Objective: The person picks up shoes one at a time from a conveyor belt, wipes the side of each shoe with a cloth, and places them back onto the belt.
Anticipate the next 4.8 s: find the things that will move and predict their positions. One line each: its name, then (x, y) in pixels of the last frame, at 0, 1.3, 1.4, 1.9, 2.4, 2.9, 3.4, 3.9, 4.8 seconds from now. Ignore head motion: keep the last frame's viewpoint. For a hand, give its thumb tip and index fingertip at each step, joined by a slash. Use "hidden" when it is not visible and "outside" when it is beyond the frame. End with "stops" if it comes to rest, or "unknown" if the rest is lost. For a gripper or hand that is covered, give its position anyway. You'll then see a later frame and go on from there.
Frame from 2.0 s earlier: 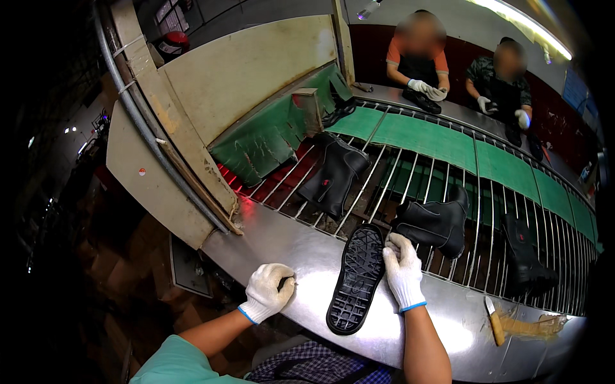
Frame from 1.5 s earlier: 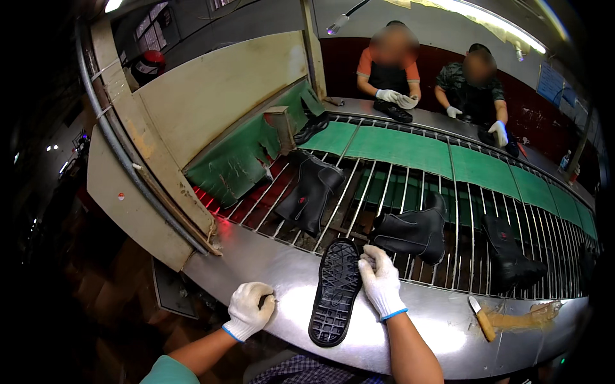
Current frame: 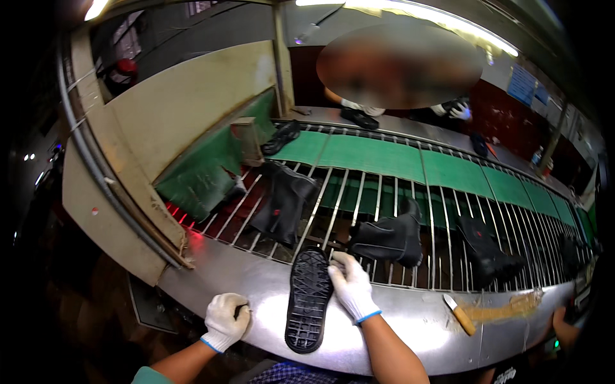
black boot sole with grid pattern: (308, 300) (308, 300) (308, 300) (308, 300) (316, 292) (271, 310) (273, 314) (275, 312) (269, 312)
black sneaker sole with round holes: (281, 137) (281, 138) (278, 138) (313, 112) (225, 245) (204, 280) stops
tall black leather boot: (283, 202) (283, 202) (283, 202) (283, 202) (283, 202) (283, 202) (283, 202) (291, 203) outside
left hand: (245, 308)/(243, 304) (267, 152)/(271, 142) (266, 154)/(268, 147) (289, 152)/(285, 134) (209, 300)/(201, 278) (266, 321)/(254, 298) (264, 318)/(261, 307) (263, 313)/(261, 302) (362, 364)/(352, 326)
right hand: (332, 268)/(336, 254) (343, 279)/(348, 264) (341, 277)/(345, 265) (337, 271)/(343, 259) (342, 268)/(345, 258) (299, 311)/(300, 297) (295, 244)/(308, 219) (319, 207)/(322, 201) outside

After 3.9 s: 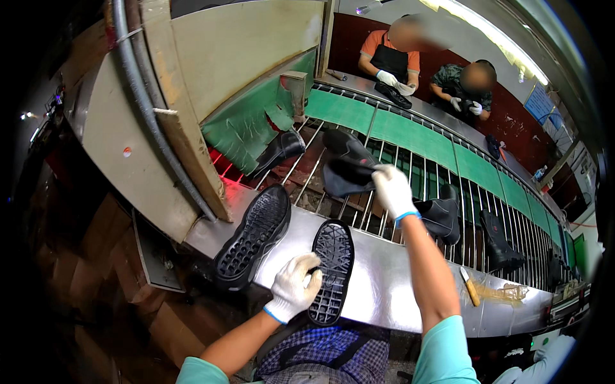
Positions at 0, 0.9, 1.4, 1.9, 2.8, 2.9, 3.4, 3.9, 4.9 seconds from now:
black boot sole with grid pattern: (331, 272) (325, 272) (325, 272) (313, 261) (370, 355) (371, 353) (379, 356) (375, 354) (374, 352)
tall black leather boot: (349, 165) (402, 381) outside (396, 375) outside outside outside outside outside
left hand: (318, 273)/(315, 261) (405, 322)/(399, 287) (395, 345)/(400, 312) (329, 217)/(314, 195) (400, 338)/(408, 339) (405, 328)/(410, 338) (413, 336)/(418, 348) (413, 337)/(422, 340) (414, 336)/(419, 344)
right hand: (377, 173)/(377, 168) outside (416, 367)/(402, 360) (394, 348)/(377, 342) (394, 367)/(377, 360) (393, 369)/(376, 363) outside/(366, 382) outside/(362, 380) outside/(366, 377)

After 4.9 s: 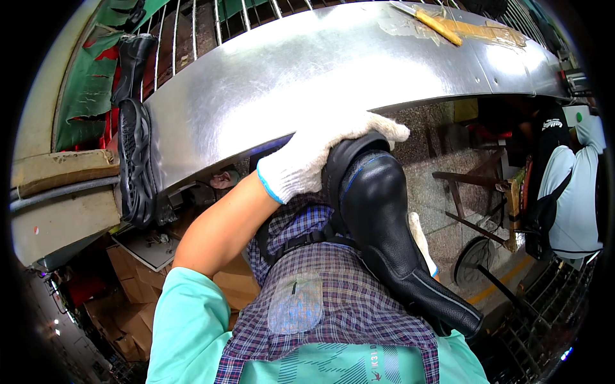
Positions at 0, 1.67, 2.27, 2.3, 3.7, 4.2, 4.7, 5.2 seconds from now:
black boot sole with grid pattern: (338, 173) (339, 176) (344, 182) (346, 184) (367, 189) (358, 187) (382, 193) (352, 137)
tall black leather boot: (394, 245) hidden (398, 241) (400, 242) (424, 238) (413, 247) (423, 253) (426, 220)
left hand: (364, 118)/(397, 130) (372, 122)/(401, 134) (384, 122)/(410, 135) (387, 124)/(413, 138) (350, 222)/(350, 163) (341, 200)/(366, 158) (365, 230)/(377, 164) (363, 211)/(330, 106)

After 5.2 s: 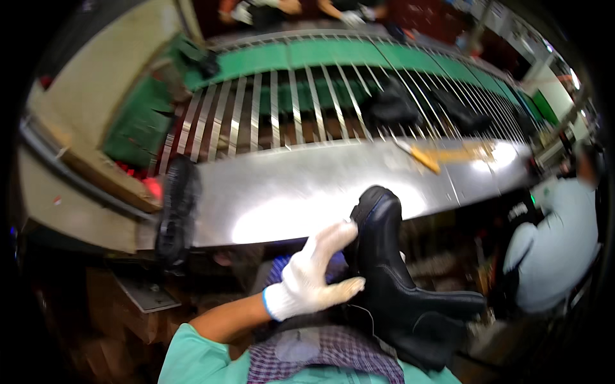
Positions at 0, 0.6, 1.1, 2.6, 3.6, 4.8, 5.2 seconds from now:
black boot sole with grid pattern: (354, 240) (338, 259) (332, 253) (319, 223) (325, 239) (324, 251) (320, 239)
tall black leather boot: (399, 293) (300, 310) (298, 305) (308, 294) (307, 297) stops
left hand: (359, 283)/(348, 220) (311, 268)/(310, 214) (306, 268)/(307, 222) (319, 258)/(304, 217) (317, 261)/(311, 215) (310, 264)/(308, 220) (313, 264)/(297, 211)
right hand: (396, 255)/(371, 256) (339, 311)/(342, 281) (345, 284)/(342, 255) (314, 227)/(313, 213) (337, 259)/(337, 236) (343, 306)/(335, 273) (329, 252)/(327, 233)

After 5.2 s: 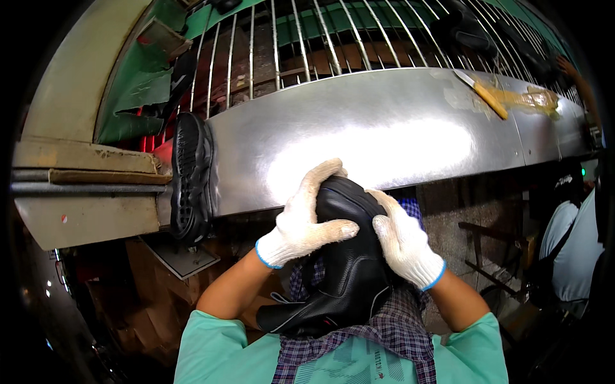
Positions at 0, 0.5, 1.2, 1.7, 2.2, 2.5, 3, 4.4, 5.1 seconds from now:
black boot sole with grid pattern: (363, 199) (364, 190) (376, 191) (394, 190) (413, 236) (383, 203) hidden (395, 291) (400, 284)
tall black leather boot: (341, 269) (346, 268) (342, 290) (348, 300) (354, 307) (323, 253) (362, 258) (368, 224) (366, 207)
left hand: (354, 233)/(334, 162) (361, 229)/(334, 157) (359, 264)/(353, 180) (393, 266)/(367, 188) (327, 252)/(339, 224) (325, 259)/(318, 201) (354, 268)/(348, 211) (380, 313)/(373, 269) (393, 302)/(383, 267)
right hand: (374, 217)/(372, 188) (347, 169)/(346, 180) (393, 202)/(364, 175) (402, 211)/(397, 184) (428, 317)/(496, 215) (450, 223)/(418, 198) (389, 224)/(394, 205) (390, 299)/(406, 272) (403, 297)/(409, 261)

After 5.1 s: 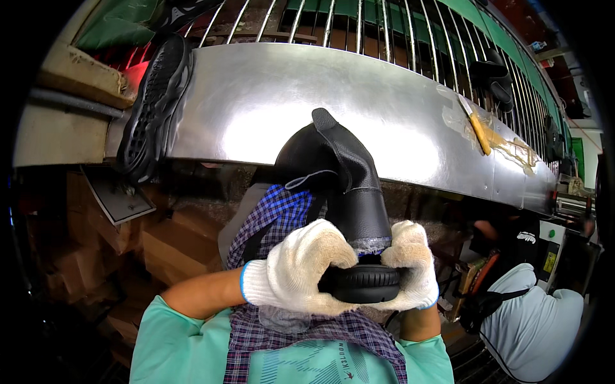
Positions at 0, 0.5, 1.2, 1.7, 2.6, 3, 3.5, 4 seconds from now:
black boot sole with grid pattern: (363, 283) (365, 271) (371, 275) (375, 270) (355, 127) (332, 43) (303, 99) (294, 94)
tall black leather boot: (346, 192) (341, 183) (346, 193) (328, 234) (428, 127) (250, 104) (290, 167) (265, 179)
knife with yellow handle: (476, 126) (476, 126) (476, 126) (476, 126) hidden hidden hidden (282, 140)
left hand: (352, 301)/(352, 262) (357, 297)/(344, 252) (355, 307)/(361, 214) (309, 257)/(358, 208) (414, 192)/(413, 75) (291, 61)/(235, 30) (268, 158)/(231, 148) (262, 157)/(236, 82)
right hand: (360, 297)/(378, 262) (360, 296)/(375, 248) (365, 306)/(378, 209) (358, 289)/(354, 204) (475, 127)/(496, 132) (443, 103)/(454, 73) (493, 137)/(497, 130) (285, 175)/(273, 121)

